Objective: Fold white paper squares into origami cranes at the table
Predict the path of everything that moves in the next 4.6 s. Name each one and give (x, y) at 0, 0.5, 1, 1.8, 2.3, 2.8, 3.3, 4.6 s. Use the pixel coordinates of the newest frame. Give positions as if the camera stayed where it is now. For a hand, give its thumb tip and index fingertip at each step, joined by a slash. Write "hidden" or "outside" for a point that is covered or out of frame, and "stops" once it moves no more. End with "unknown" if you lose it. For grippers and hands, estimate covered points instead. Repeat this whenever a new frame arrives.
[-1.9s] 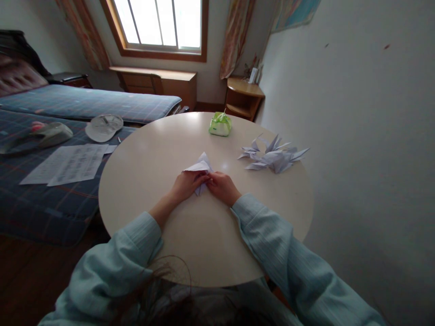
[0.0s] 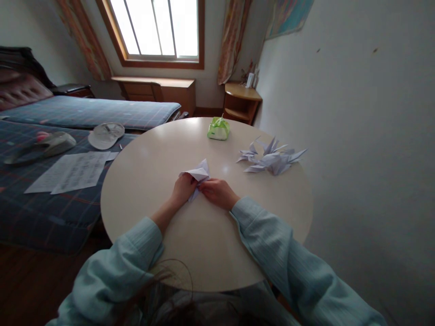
folded white origami paper: (198, 174) (199, 176) (201, 174) (201, 178) (201, 184) (203, 184) (205, 178) (212, 174)
right hand: (206, 191)/(199, 192) (211, 179)/(207, 174) (209, 181)/(208, 178) (212, 180)/(210, 178) (211, 177)/(210, 178) (211, 180)/(212, 178) (213, 181)/(214, 177) (223, 171)/(220, 173)

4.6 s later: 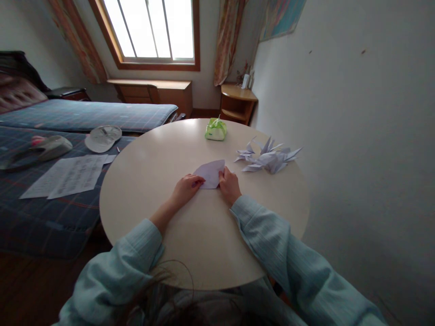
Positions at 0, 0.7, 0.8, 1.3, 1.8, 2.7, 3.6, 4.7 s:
folded white origami paper: (210, 175) (211, 175) (211, 175) (212, 175) (214, 173) (212, 179) (204, 184) (204, 185)
left hand: (201, 183)/(206, 182) (196, 180)/(196, 179) (196, 180)/(197, 180) (197, 182)/(201, 179) (201, 185)/(206, 184) (206, 186)/(207, 190) (201, 184)/(199, 168) (200, 184)/(201, 169)
right hand: (221, 171)/(219, 173) (222, 171)/(221, 170) (222, 171)/(221, 170) (217, 177)/(219, 171) (222, 175)/(222, 167) (212, 181)/(214, 172) (206, 188)/(205, 176) (206, 187)/(205, 177)

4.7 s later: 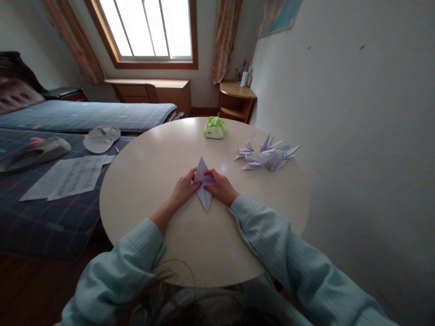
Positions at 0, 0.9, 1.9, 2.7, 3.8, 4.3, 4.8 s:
left hand: (200, 183)/(200, 168) (203, 186)/(204, 179) (201, 188)/(206, 186) (207, 188)/(207, 186) (196, 181)/(202, 181) (197, 182)/(204, 178) (195, 184)/(205, 184)
right hand: (206, 186)/(204, 176) (211, 180)/(207, 177) (211, 182)/(208, 182) (213, 180)/(211, 180) (211, 180)/(210, 181) (209, 181)/(208, 182) (208, 182)/(205, 180)

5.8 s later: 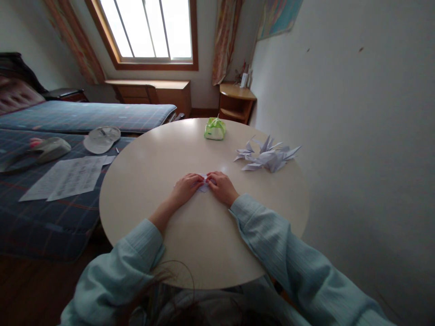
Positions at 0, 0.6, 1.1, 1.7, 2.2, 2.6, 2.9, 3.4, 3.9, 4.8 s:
folded white origami paper: (205, 186) (204, 185) (204, 186) (203, 186) (203, 186) (202, 185) (202, 186) (202, 185) (201, 169) (202, 180)
left hand: (203, 183)/(205, 183) (201, 184)/(203, 182) (201, 184)/(203, 183) (202, 184)/(201, 180) (200, 183)/(202, 183) (199, 186)/(203, 186) (203, 188)/(205, 187) (203, 186)/(205, 184) (192, 172)/(195, 170) (201, 180)/(199, 178)
right hand: (208, 181)/(205, 182) (208, 183)/(205, 183) (208, 183)/(205, 182) (209, 182)/(205, 182) (208, 183)/(204, 184) (207, 184)/(204, 184) (206, 184)/(205, 185) (208, 182)/(206, 182) (220, 171)/(218, 164) (208, 178)/(212, 176)

